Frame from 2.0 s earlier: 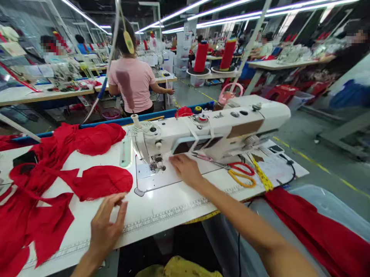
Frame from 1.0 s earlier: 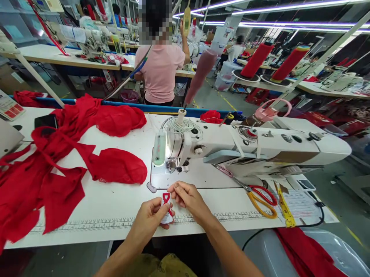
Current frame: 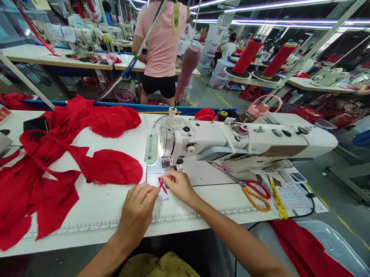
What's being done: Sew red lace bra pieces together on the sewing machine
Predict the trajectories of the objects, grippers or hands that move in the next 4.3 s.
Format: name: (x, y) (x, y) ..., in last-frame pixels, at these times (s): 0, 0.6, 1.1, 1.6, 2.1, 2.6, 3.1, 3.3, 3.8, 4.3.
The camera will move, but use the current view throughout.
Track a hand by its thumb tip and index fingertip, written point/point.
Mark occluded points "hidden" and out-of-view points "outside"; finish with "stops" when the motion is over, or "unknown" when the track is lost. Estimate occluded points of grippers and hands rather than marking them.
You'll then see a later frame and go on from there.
red ribbon loop with white label: (162, 188) (162, 181) (163, 172) (163, 172) (163, 172) (164, 175) stops
left hand: (153, 195)/(161, 190) (158, 190)/(164, 187) (162, 186)/(165, 175) (161, 186)/(164, 176) (163, 185)/(164, 178) (162, 186)/(163, 180) (161, 186)/(163, 185) stops
right hand: (161, 175)/(164, 184) (175, 178)/(163, 171) (175, 174)/(165, 169) (173, 179)/(164, 179) (173, 178)/(165, 177) (171, 175)/(164, 168) (171, 178)/(163, 171) stops

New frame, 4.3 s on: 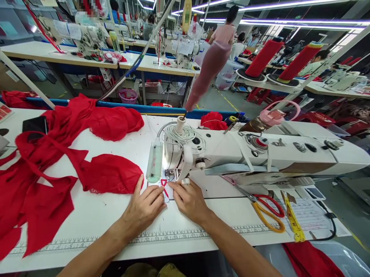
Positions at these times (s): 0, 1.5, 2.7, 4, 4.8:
red ribbon loop with white label: (165, 189) (165, 189) (166, 180) (166, 207) (179, 230)
red and yellow handled scissors: (257, 202) (257, 202) (257, 202) (255, 200) (216, 233)
left hand: (165, 199)/(164, 198) (163, 198)/(165, 196) (166, 197)/(166, 187) (169, 197)/(164, 201) (181, 208)/(174, 218)
right hand: (177, 188)/(168, 182) (174, 189)/(165, 182) (177, 185)/(170, 181) (265, 209)/(256, 199) (210, 238)/(219, 238)

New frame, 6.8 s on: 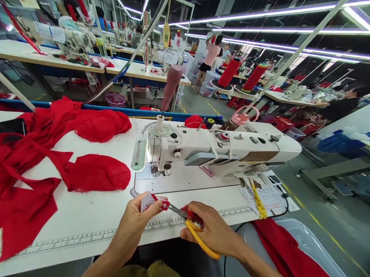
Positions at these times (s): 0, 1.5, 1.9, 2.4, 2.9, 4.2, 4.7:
red ribbon loop with white label: (154, 202) (153, 198) (152, 196) (152, 185) (153, 179) (152, 178) (150, 181)
red and yellow handled scissors: (190, 220) (217, 187) stops
left hand: (165, 199)/(165, 201) (153, 197)/(152, 192) (145, 202)/(146, 196) (146, 193)/(153, 191) (155, 191)/(154, 184) (154, 191)/(153, 183) (86, 164)/(89, 164)
right hand: (181, 231)/(194, 223) (168, 198)/(167, 192) (155, 186)/(156, 191) (164, 183)/(152, 177) (167, 178)/(163, 184) (166, 179)/(163, 185) (164, 180)/(157, 178)

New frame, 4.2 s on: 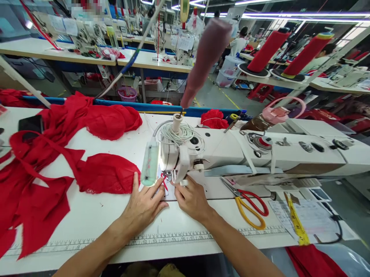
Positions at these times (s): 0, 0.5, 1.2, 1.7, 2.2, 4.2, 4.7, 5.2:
red lace bra cup: (110, 174) (115, 177) (100, 173) (105, 179) (135, 215) hidden hidden (128, 225)
left hand: (167, 198)/(166, 189) (96, 166)/(99, 165) (80, 147)/(82, 157) (94, 169)/(96, 160) (116, 248)/(124, 256) unknown
right hand: (180, 185)/(177, 192) (179, 187)/(171, 184) (178, 192)/(168, 190) (125, 193)/(120, 195) (160, 224)/(150, 220) unknown

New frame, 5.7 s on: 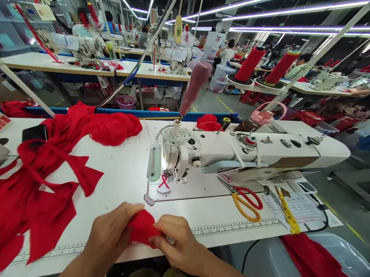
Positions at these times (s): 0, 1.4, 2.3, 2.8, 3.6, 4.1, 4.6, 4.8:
red ribbon loop with white label: (164, 185) (167, 188) (167, 190) (168, 192) hidden hidden hidden hidden
red lace bra cup: (142, 227) (144, 212) (145, 212) (144, 211) (138, 206) stops
left hand: (133, 215)/(144, 205) (159, 182)/(159, 184) (162, 182)/(156, 182) (159, 183)/(161, 182) (160, 193)/(168, 186) stops
right hand: (153, 230)/(153, 237) (178, 192)/(167, 193) (179, 192)/(167, 193) (176, 189)/(165, 180) (179, 189)/(166, 179) (179, 183)/(178, 188) (177, 183)/(176, 186) (177, 187)/(173, 186)

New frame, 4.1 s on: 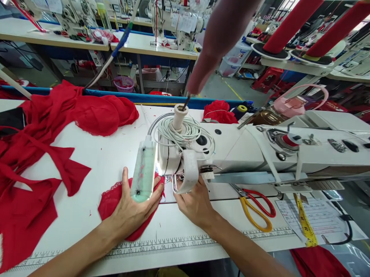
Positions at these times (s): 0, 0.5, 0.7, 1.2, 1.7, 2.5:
right hand: (178, 185)/(176, 190) (176, 182)/(174, 186) (175, 189)/(171, 187) (173, 187)/(169, 186) (171, 179)/(169, 182) (171, 188)/(164, 176)

